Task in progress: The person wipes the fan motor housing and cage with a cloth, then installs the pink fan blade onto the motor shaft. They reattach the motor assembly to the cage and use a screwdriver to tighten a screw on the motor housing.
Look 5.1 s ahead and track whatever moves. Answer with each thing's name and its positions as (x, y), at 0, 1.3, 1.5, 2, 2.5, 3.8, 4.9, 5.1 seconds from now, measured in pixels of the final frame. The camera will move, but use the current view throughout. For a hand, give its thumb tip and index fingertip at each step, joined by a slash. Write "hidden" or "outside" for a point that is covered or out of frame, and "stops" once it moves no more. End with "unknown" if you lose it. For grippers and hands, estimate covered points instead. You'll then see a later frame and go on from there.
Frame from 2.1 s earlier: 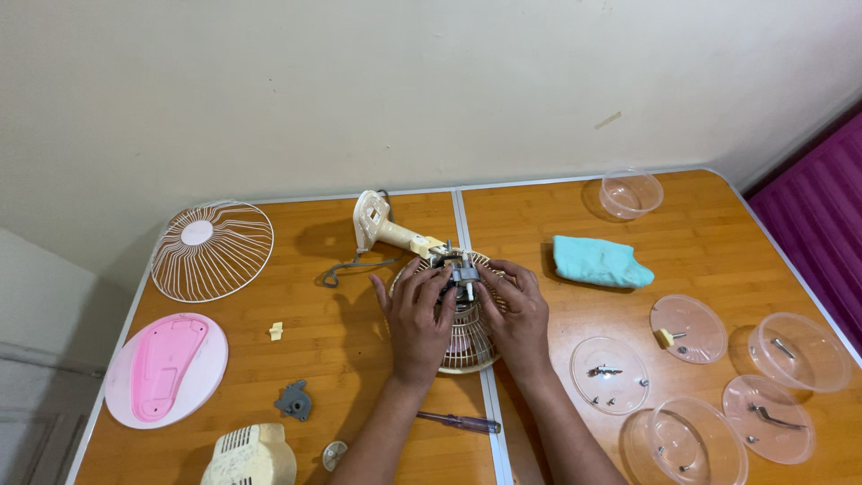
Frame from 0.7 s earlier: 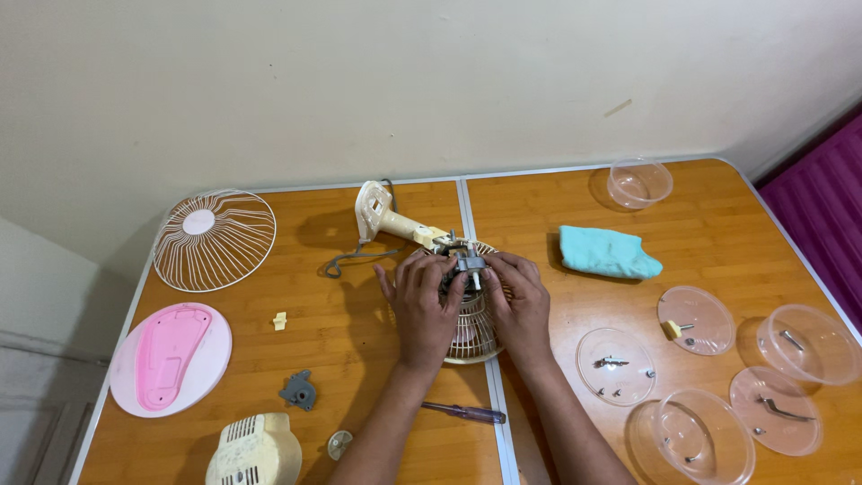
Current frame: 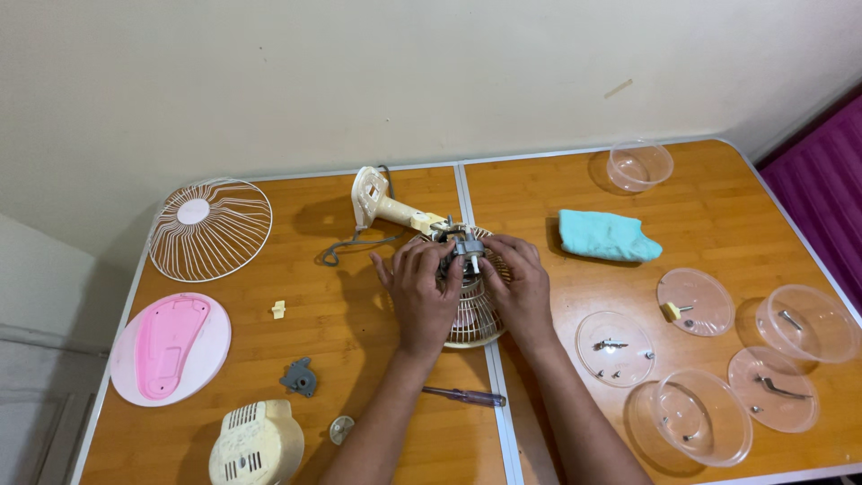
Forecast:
cream fan body with motor and wire cage: (453, 253) (436, 261) stops
gray plastic gearbox cover: (299, 377) (299, 377) (299, 377) (299, 377) (302, 377) (463, 296) (455, 266) (454, 266)
left hand: (462, 260)/(450, 251) (370, 342)/(363, 311) (326, 369)/(317, 338) (254, 389)/(266, 363) (280, 381)/(283, 400) (451, 305)/(444, 301) (451, 275)/(435, 275) (450, 274)/(434, 274)
right hand: (481, 262)/(485, 240) (438, 341)/(430, 315) (402, 363)/(394, 337) (323, 387)/(322, 379) (306, 395)/(317, 378) (477, 305)/(482, 291) (469, 275)/(472, 263) (470, 276)/(470, 261)

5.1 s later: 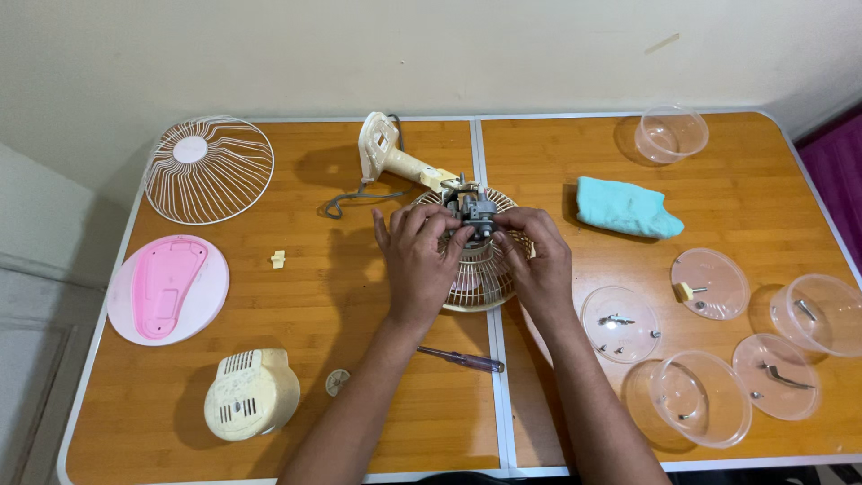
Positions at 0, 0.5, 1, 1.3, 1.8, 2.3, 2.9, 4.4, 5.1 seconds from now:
cream fan body with motor and wire cage: (461, 213) (461, 214) (462, 214) (462, 215) (465, 214) (466, 215) (464, 216) (488, 228) (488, 228)
gray plastic gearbox cover: (478, 224) (479, 220) (482, 219) (482, 219) (486, 218) (486, 219) (485, 217) (506, 234) (506, 234)
purple-handled screwdriver: (463, 358) (463, 358) (463, 358) (463, 358) (463, 358) (463, 358) (463, 358) (499, 365) (703, 440)
left hand: (474, 233)/(456, 231) (474, 228)/(446, 207) (475, 228)/(457, 216) (476, 229)/(459, 217) (474, 222)/(462, 213) (476, 229)/(462, 215) (463, 236)/(460, 219) (470, 361)/(474, 351) (649, 419)/(673, 400)
right hand: (495, 235)/(497, 220) (495, 231)/(500, 213) (499, 227)/(501, 203) (500, 222)/(498, 205) (504, 222)/(501, 205) (503, 224)/(501, 203) (505, 225)/(505, 202) (498, 381)/(499, 360) (681, 458)/(703, 448)

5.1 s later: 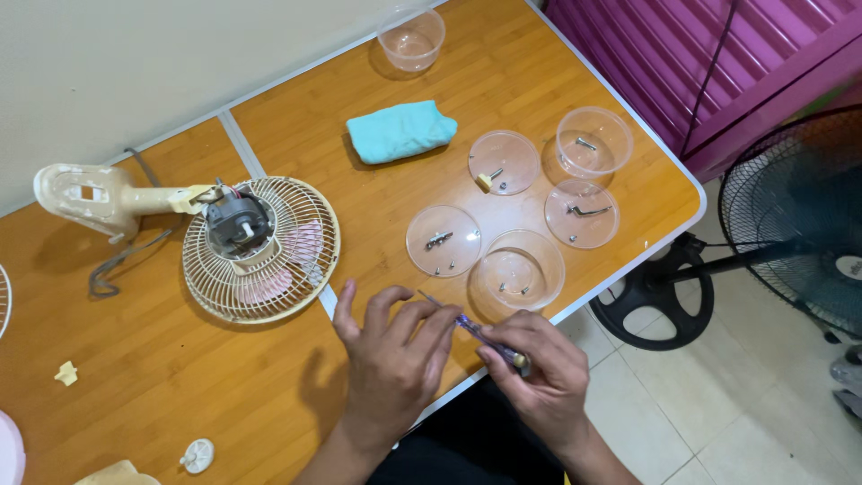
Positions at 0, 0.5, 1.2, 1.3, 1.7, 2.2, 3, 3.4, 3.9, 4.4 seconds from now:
purple-handled screwdriver: (475, 330) (572, 315) (564, 322) (562, 323) (552, 316) (551, 316) (547, 317) (549, 320) stops
small metal screw: (502, 287) (502, 287) (502, 287) (502, 287) (502, 287) (502, 287) (502, 287) (503, 293) (500, 291) (486, 298)
left hand: (449, 330)/(454, 305) (540, 346)/(558, 287) (538, 378)/(561, 326) (538, 383)/(558, 328) (533, 388)/(553, 325) (533, 390)/(548, 326) (533, 395)/(544, 323) (532, 397)/(544, 328) (504, 351)/(496, 291) (484, 322)/(475, 276)
right hand: (481, 349)/(490, 332) (580, 342)/(596, 323) (581, 349)/(589, 332) (577, 350)/(584, 332) (569, 344)/(573, 327) (565, 338)/(575, 325) (556, 338)/(564, 321) (561, 341)/(570, 326) (567, 339)/(579, 326) (568, 343)/(580, 328)

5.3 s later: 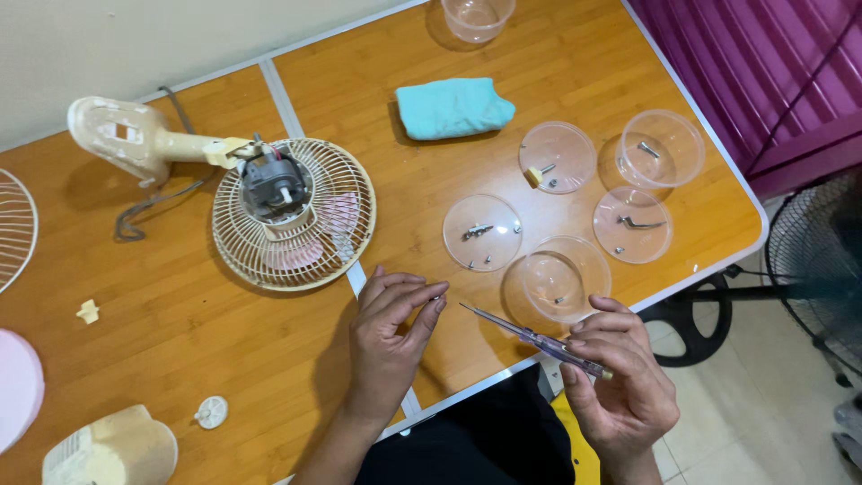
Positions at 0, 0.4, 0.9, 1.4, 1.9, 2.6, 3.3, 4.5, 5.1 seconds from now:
purple-handled screwdriver: (536, 339) (470, 340) (442, 343) (430, 343) (420, 340) (384, 340) (332, 288) (304, 260) (306, 260)
small metal screw: (439, 296) (387, 311) (370, 321) (357, 325) (350, 314) (312, 300) (303, 232) (286, 196) (290, 196)
left hand: (443, 303)/(444, 287) (396, 317)/(385, 283) (373, 323)/(366, 314) (357, 330)/(356, 317) (349, 319)/(352, 304) (306, 311)/(296, 267) (283, 234)/(279, 232) (265, 195)/(262, 196) (266, 194)/(264, 195)
right hand: (564, 356)/(576, 341) (499, 353)/(510, 335) (470, 354)/(480, 334) (454, 356)/(467, 333) (442, 355)/(456, 339) (403, 367)/(421, 359) (339, 321)/(351, 307) (306, 321)/(329, 289) (308, 321)/(332, 288)

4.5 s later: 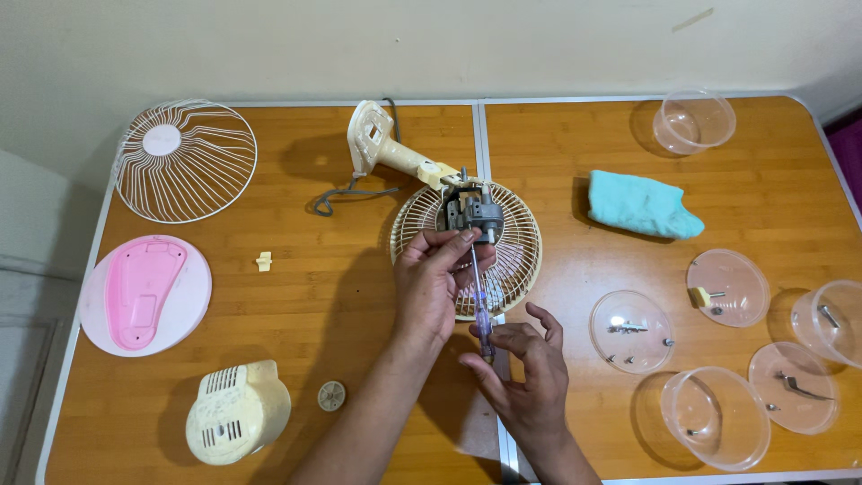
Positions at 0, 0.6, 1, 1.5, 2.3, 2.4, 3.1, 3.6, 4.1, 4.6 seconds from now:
purple-handled screwdriver: (481, 304) (483, 305) (484, 304) (487, 299) (490, 297) stops
right hand: (460, 360)/(498, 341) (462, 360)/(500, 341) (464, 358)/(500, 339) (484, 343)/(508, 322) (487, 334)/(505, 310) (488, 333)/(505, 311) (484, 341)/(505, 314) (485, 339)/(509, 313) (493, 341)/(511, 317) (497, 338)/(514, 317)

